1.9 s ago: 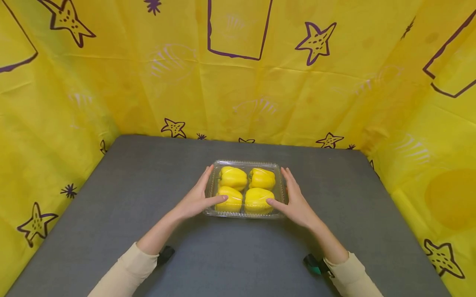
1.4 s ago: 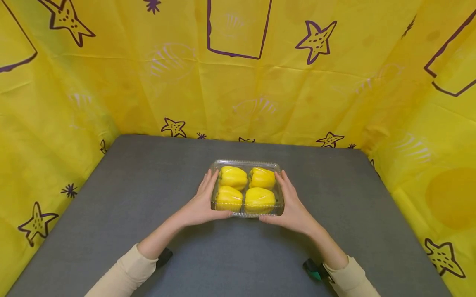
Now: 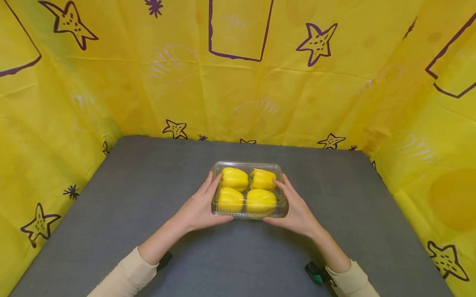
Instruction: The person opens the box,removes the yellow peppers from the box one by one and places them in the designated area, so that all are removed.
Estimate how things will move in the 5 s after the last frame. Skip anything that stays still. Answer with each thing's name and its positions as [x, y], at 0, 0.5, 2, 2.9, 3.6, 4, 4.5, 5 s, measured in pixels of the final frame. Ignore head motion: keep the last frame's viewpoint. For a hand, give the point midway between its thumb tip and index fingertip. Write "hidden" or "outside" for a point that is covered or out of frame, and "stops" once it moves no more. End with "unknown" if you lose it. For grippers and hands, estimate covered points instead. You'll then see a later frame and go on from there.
left hand: [224, 196] [222, 196] [215, 197] [212, 195] [212, 194] [210, 193] [212, 192] [214, 195]
right hand: [266, 201] [267, 200] [275, 199] [275, 198] [275, 197] [275, 193] [279, 177] [282, 160]

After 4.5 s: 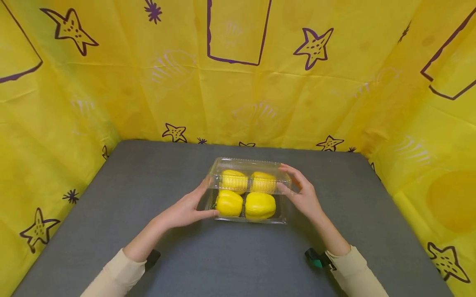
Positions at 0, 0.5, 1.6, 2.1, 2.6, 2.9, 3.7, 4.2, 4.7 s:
clear plastic clamshell box: [248, 190] [248, 187] [249, 180] [248, 180] [249, 184] [248, 187] stops
right hand: [278, 179] [281, 162] [278, 149] [275, 153] [276, 159] [275, 163] [279, 165] [267, 181] [262, 190]

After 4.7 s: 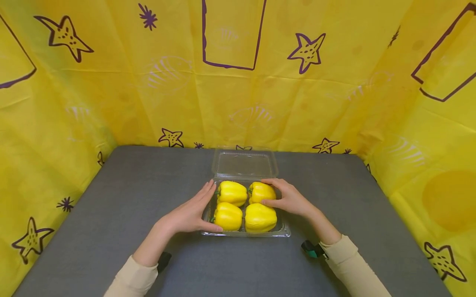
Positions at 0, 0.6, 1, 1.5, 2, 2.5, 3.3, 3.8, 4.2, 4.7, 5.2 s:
yellow bell pepper: [262, 193] [262, 193] [262, 193] [262, 192] [263, 191] [263, 190] [267, 182] [272, 177] [282, 168] [291, 162] [291, 162]
right hand: [259, 193] [258, 193] [257, 193] [257, 193] [258, 192] [260, 191] [270, 180] [277, 174] [288, 165] [296, 159] [296, 157]

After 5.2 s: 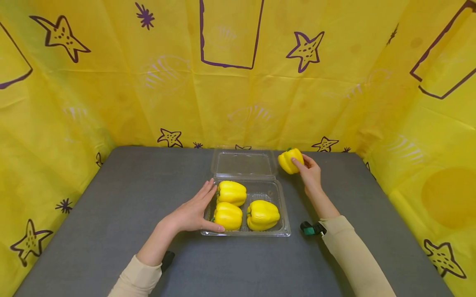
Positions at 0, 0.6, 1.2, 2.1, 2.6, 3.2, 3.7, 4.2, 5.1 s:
right hand: [296, 156] [292, 157] [290, 159] [288, 159] [287, 159] [289, 160] [290, 161] [280, 173] [262, 203]

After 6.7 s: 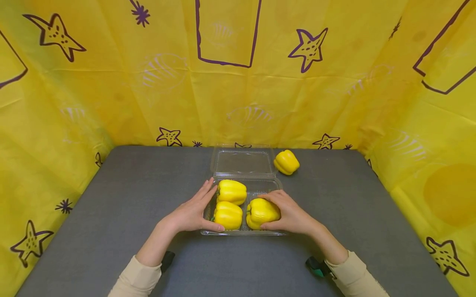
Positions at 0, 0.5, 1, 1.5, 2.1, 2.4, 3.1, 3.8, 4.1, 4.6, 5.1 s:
yellow bell pepper: [263, 213] [262, 209] [263, 203] [268, 195] [280, 186] [286, 182] [303, 178] [312, 173] [312, 169] [315, 164] [314, 163]
right hand: [257, 214] [257, 210] [261, 202] [268, 193] [283, 184] [289, 181] [306, 176] [315, 169] [316, 165] [319, 160] [318, 158]

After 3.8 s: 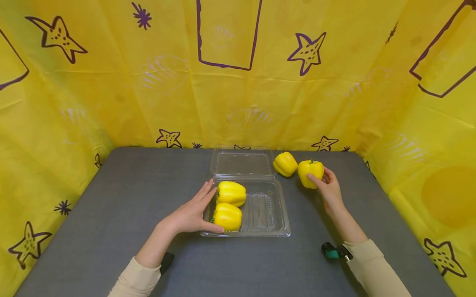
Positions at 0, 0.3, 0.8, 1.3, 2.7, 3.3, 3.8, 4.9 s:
yellow bell pepper: [311, 174] [311, 171] [314, 166] [313, 165] [309, 165] stops
right hand: [314, 170] [315, 166] [318, 161] [317, 160] [312, 161] [315, 160] [308, 160] [267, 178]

